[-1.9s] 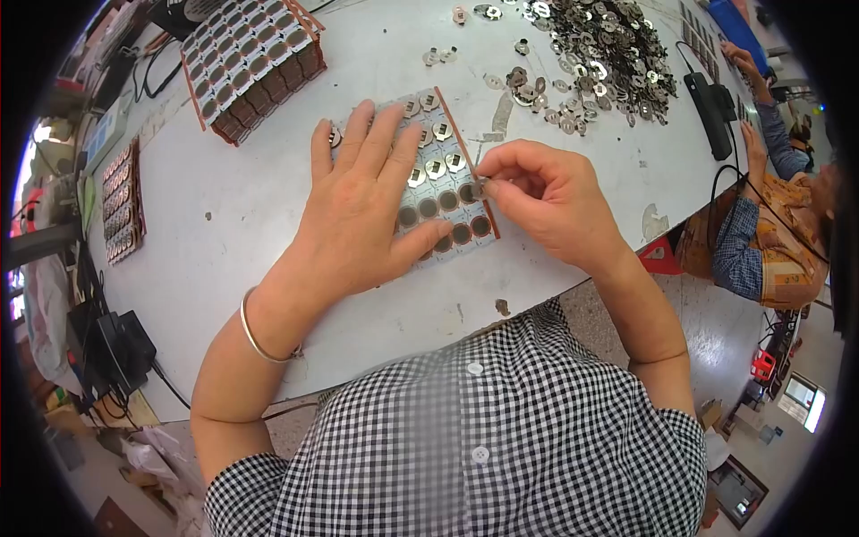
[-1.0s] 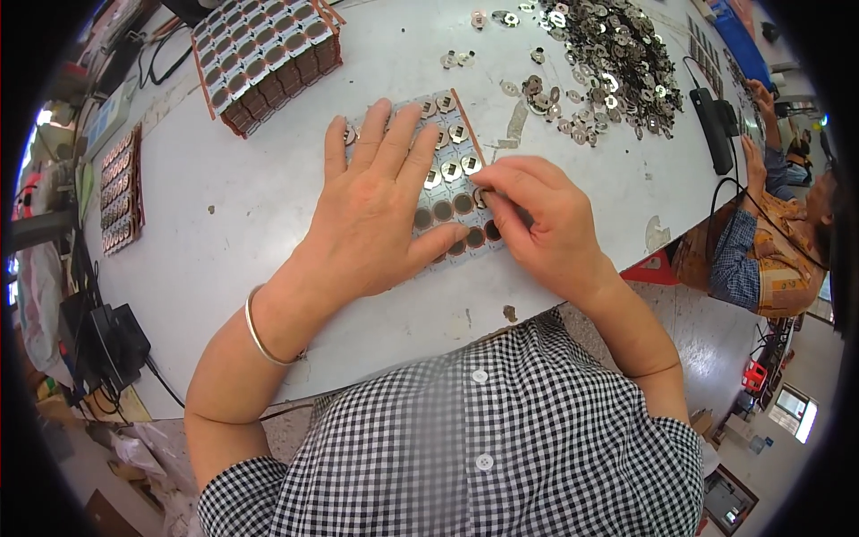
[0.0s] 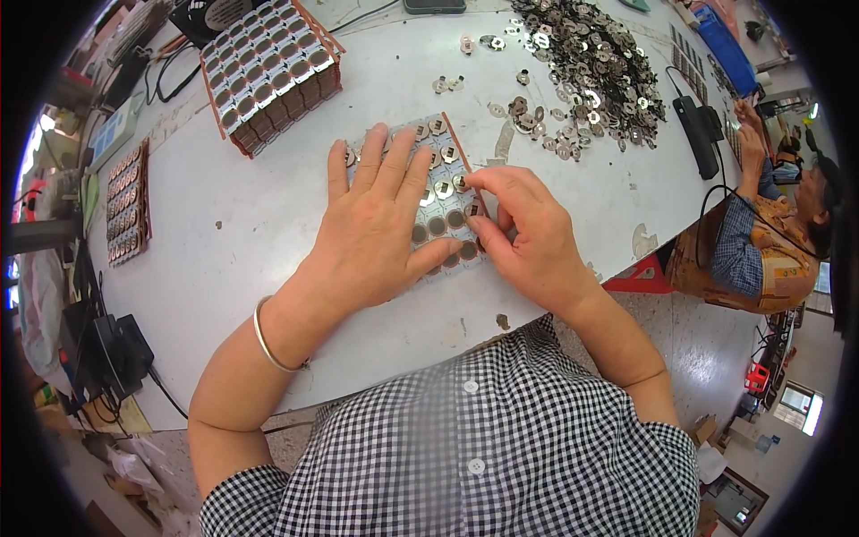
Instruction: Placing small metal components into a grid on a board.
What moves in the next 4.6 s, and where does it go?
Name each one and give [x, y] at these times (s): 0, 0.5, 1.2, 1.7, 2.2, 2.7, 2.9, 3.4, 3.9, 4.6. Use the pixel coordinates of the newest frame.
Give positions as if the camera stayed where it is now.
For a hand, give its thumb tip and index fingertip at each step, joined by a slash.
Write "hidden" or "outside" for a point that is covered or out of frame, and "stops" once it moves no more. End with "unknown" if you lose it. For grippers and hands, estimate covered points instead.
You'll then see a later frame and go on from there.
small metal disc component: [474, 211] [471, 217] [473, 215] [472, 216] [472, 217] [471, 221] [471, 220] [494, 211] [494, 212] [476, 215]
right hand: [481, 216]/[471, 176] [476, 229]/[466, 185] [477, 229]/[478, 183] [477, 226]/[473, 179] [478, 227]/[481, 174] [479, 230]/[476, 205] [477, 235]/[480, 205] [503, 206]/[490, 181] [501, 220]/[491, 198] [490, 213]/[479, 199]

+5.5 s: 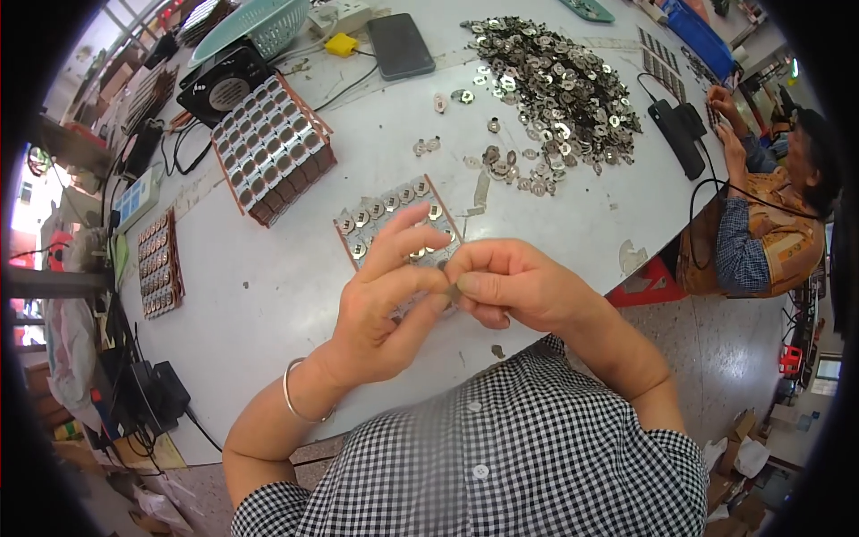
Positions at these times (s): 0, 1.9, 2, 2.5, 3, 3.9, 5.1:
small metal disc component: [452, 289] [456, 256] stops
small metal disc component: [434, 144] [434, 144] [434, 144] [435, 144] [473, 156] [450, 258] [461, 262]
right hand: [460, 280]/[454, 292] [468, 262]/[458, 236] [468, 261]/[459, 235] [457, 162]/[445, 144] [476, 152]/[468, 147] [460, 260]/[447, 250] [460, 267]/[450, 255]

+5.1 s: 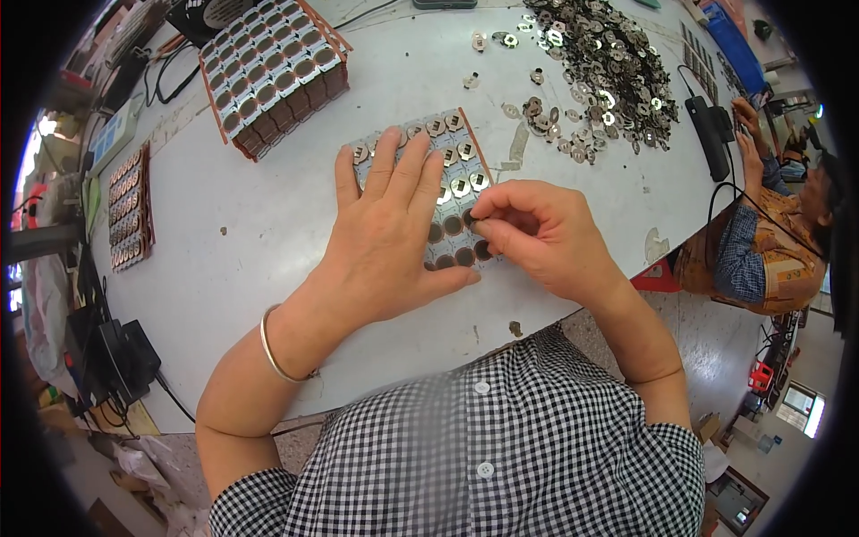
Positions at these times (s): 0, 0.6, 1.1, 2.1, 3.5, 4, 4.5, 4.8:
small metal disc component: [471, 81] [471, 81] [471, 81] [468, 77] [453, 219] stops
right hand: [483, 228]/[474, 213] [484, 222]/[477, 201] [479, 229]/[469, 200] [469, 80]/[467, 69] [466, 210]/[436, 191] [467, 209]/[429, 184] [467, 219]/[448, 186] [461, 226]/[447, 194]

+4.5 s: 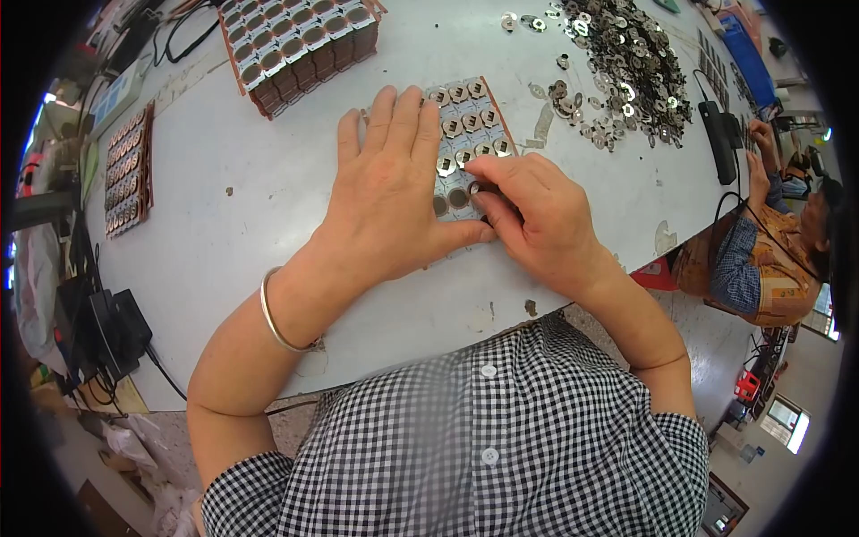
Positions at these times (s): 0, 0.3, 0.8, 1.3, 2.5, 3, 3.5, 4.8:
small metal disc component: hidden hidden hidden hidden hidden hidden [556, 136] [524, 190]
left hand: [471, 222]/[430, 100] [471, 222]/[431, 101] [471, 228]/[429, 102] [462, 233]/[423, 114] [462, 232]/[424, 117] [452, 252]/[414, 126] [459, 236]/[423, 122] [439, 171]/[432, 107]
right hand: [487, 194]/[473, 157] [481, 201]/[472, 166] [484, 203]/[476, 165] [528, 159]/[529, 125] [531, 37]/[534, 31] [578, 150]/[575, 137] [564, 134]/[556, 121] [532, 193]/[517, 181]

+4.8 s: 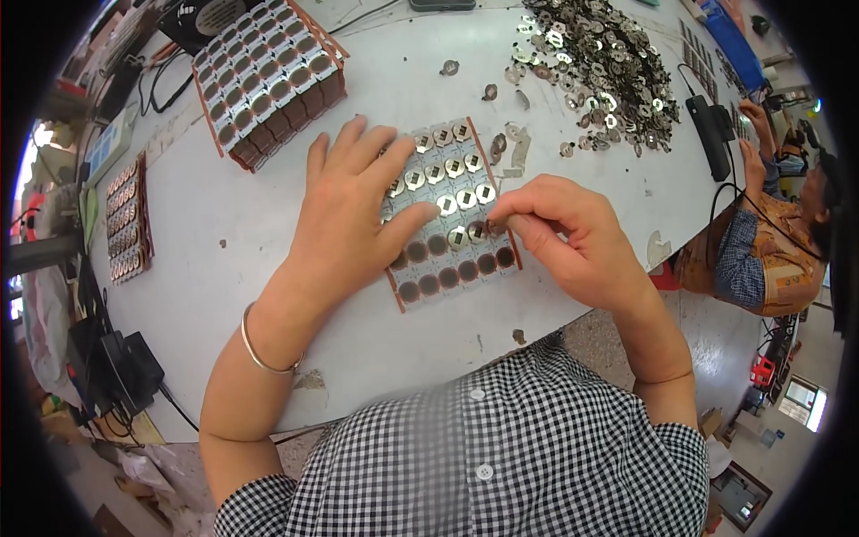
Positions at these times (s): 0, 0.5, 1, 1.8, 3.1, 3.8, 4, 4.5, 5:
small metal disc component: [505, 222] [456, 237] [445, 243] [434, 244] [440, 241] hidden hidden hidden hidden
small metal disc component: hidden hidden hidden hidden [533, 182] [434, 243] [424, 243] [420, 249] [421, 252]
left hand: [420, 208]/[407, 144] [421, 204]/[406, 144] [416, 187]/[404, 142] stops
right hand: [512, 224]/[495, 214] [468, 234]/[455, 227] [459, 238]/[448, 230] [452, 253]/[431, 236] [546, 184]/[539, 172] [442, 249]/[437, 239] [436, 248]/[435, 240] [436, 246]/[431, 235] [431, 262]/[415, 241]

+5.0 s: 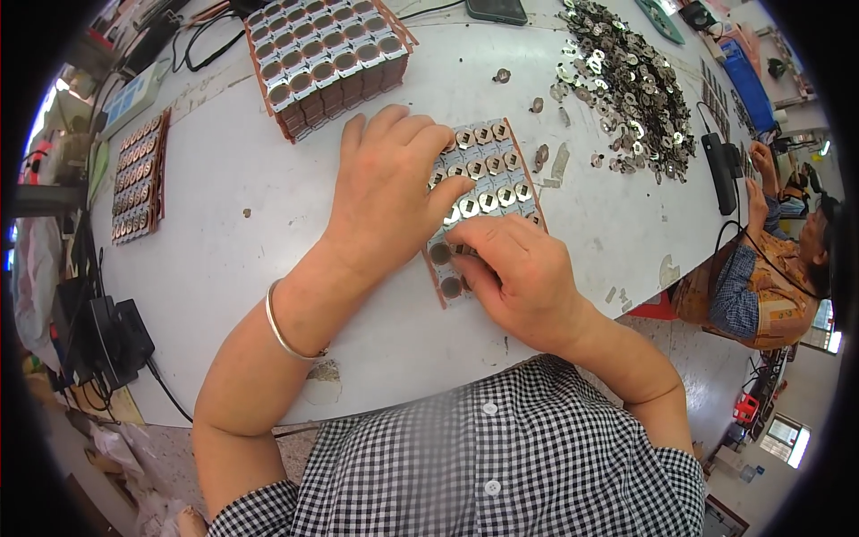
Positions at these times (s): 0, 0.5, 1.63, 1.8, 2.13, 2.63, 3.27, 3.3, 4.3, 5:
small metal disc component: [541, 157] [541, 157] [535, 178] [535, 184] [554, 203] [569, 214] [547, 167] [547, 166] [541, 161] [521, 152]
left hand: [455, 182]/[444, 146] [446, 182]/[438, 142] [496, 204]/[501, 154] [527, 203]/[529, 162] [536, 188]/[553, 174] [553, 219]/[577, 202] [521, 171]/[531, 158] [518, 173]/[530, 159] [509, 170]/[527, 151] [490, 159]/[505, 151]
right hand: [465, 261]/[456, 236] [505, 223]/[495, 194] [547, 183]/[545, 172] [548, 188]/[545, 178] [571, 207]/[569, 193] [584, 219]/[581, 211] [571, 178]/[567, 169] [574, 172]/[571, 163] [569, 164]/[564, 151] [538, 155]/[526, 151]

